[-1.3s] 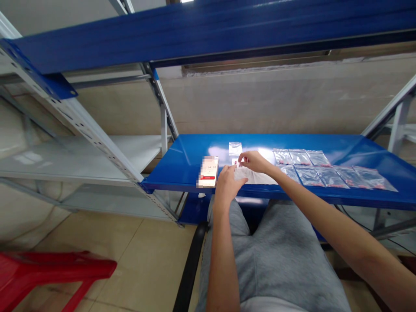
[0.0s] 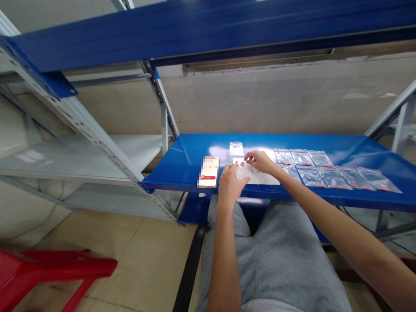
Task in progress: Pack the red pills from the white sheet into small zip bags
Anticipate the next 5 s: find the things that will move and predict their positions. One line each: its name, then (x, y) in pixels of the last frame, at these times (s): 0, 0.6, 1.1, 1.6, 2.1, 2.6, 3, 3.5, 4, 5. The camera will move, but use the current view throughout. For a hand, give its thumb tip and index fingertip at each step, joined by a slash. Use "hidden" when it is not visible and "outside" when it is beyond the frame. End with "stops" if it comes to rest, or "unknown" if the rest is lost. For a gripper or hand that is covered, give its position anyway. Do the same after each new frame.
small clear zip bag: (241, 173) (241, 174) (246, 174) (254, 191) (255, 184) (255, 181) (255, 182) (257, 183) stops
left hand: (248, 178)/(241, 165) (247, 178)/(240, 165) (252, 177)/(248, 164) (247, 181)/(247, 181) (246, 174)/(245, 177) (245, 170)/(244, 175) (253, 170)/(252, 174) (255, 172)/(252, 175) (252, 171)/(250, 172) (256, 172)/(256, 174)
right hand: (249, 160)/(245, 161) (247, 158)/(247, 160) (247, 172)/(248, 178) (257, 181)/(256, 182) (259, 174)/(259, 178) (258, 170)/(260, 175) (253, 171)/(253, 177) (255, 173)/(255, 179) (254, 173)/(255, 179) (260, 173)/(258, 179)

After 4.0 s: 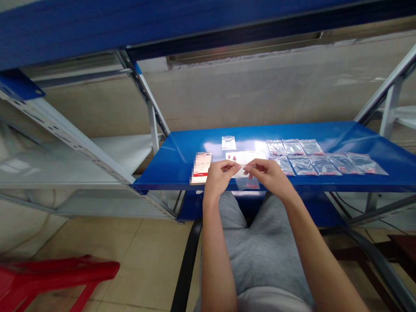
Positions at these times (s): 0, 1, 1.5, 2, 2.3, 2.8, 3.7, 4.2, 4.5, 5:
small clear zip bag: (246, 177) (247, 176) (247, 173) (261, 162) (263, 159) (294, 142) (334, 139) (334, 142) (328, 146) (328, 146)
left hand: (241, 166)/(240, 167) (246, 166)/(246, 168) (245, 159)/(244, 155) (254, 172)/(255, 172) (257, 172)/(257, 168) (287, 154)/(283, 146) (328, 142)/(330, 143) (326, 140)/(331, 137) (260, 138)/(260, 128) (228, 144)/(228, 143)
right hand: (244, 168)/(245, 173) (249, 167)/(248, 173) (250, 170)/(247, 168) (265, 159)/(264, 158) (266, 166)/(267, 162) (300, 151)/(300, 148) (338, 144)/(337, 140) (337, 138)/(332, 138) (280, 135)/(275, 134) (234, 146)/(231, 146)

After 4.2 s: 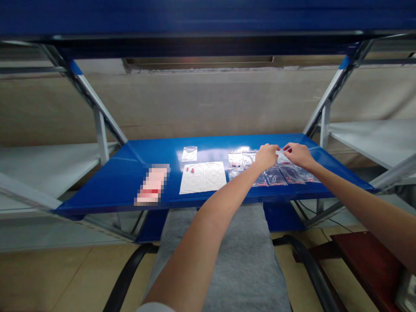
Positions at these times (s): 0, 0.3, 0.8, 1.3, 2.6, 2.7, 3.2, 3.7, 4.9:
small clear zip bag: (190, 153) (190, 153) (194, 156) (190, 153) (198, 180) (196, 181) (195, 184) (193, 184) (187, 186)
left hand: (275, 154)/(279, 150) (217, 151)/(218, 141) (186, 156)/(187, 155) (182, 156)/(182, 152) (190, 185)/(192, 172) (188, 185)/(191, 173) (181, 179)/(182, 175) (178, 181)/(183, 176) (191, 195)/(187, 175)
right hand: (285, 151)/(282, 150) (235, 148)/(231, 147) (195, 158)/(192, 158) (197, 155)/(194, 156) (190, 179)/(203, 169) (192, 178)/(202, 174) (197, 179)/(204, 178) (196, 181)/(203, 179) (185, 183)/(193, 187)

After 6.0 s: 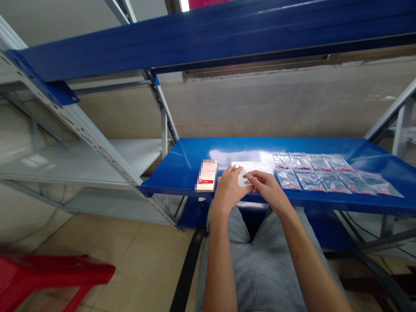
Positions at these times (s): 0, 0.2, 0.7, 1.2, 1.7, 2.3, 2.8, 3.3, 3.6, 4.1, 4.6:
small clear zip bag: (243, 179) (241, 178) (241, 173) (238, 173) stops
left hand: (250, 184)/(246, 169) (250, 184)/(243, 169) (245, 177)/(236, 168) stops
right hand: (245, 176)/(242, 179) (244, 178)/(243, 179) (250, 168)/(245, 168) (243, 164)/(239, 165) (243, 165)/(239, 167) (239, 168)/(237, 172) (241, 167)/(237, 169) (240, 164)/(237, 168) (243, 168)/(242, 168) (239, 169)/(238, 172) (242, 165)/(240, 167)

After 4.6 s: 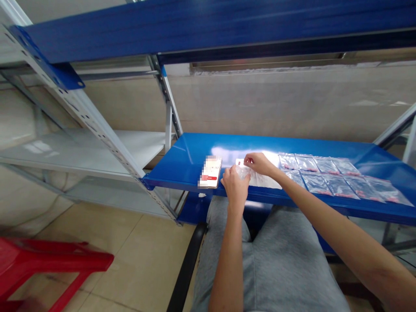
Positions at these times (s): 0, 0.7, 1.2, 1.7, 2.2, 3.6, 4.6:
small clear zip bag: (242, 172) (242, 170) (241, 171) (242, 171) (242, 171) (253, 174) (262, 179)
small red pills: (246, 164) hidden hidden hidden hidden hidden (262, 189)
left hand: (247, 174)/(238, 166) (247, 174)/(238, 165) (247, 174)/(238, 165) (247, 175)/(238, 166) (247, 173)/(238, 166) (258, 177)/(254, 164) (257, 168)/(257, 169)
right hand: (247, 163)/(245, 165) (242, 162)/(238, 163) (241, 163)/(237, 164) (243, 161)/(240, 165) (242, 163)/(240, 165) (258, 171)/(255, 178) (271, 169)/(272, 172)

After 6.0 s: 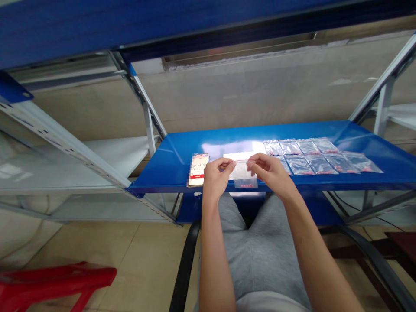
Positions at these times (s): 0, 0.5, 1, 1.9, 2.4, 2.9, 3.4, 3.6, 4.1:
small clear zip bag: (244, 174) (246, 175) (244, 174) (244, 175) (246, 175) (249, 175) (257, 163) (264, 160) (317, 143)
left hand: (236, 163)/(236, 165) (245, 164)/(242, 162) (242, 165)/(242, 165) (242, 165)/(242, 170) (242, 164)/(246, 169) (249, 162)/(250, 164) (259, 169)/(252, 161) (265, 169)/(260, 161) (318, 153)/(310, 142)
right hand: (246, 162)/(248, 165) (247, 162)/(249, 168) (245, 162)/(248, 167) (242, 164)/(245, 167) (247, 162)/(249, 168) (253, 161)/(252, 167) (257, 165)/(260, 165) (266, 172)/(267, 165) (324, 150)/(328, 145)

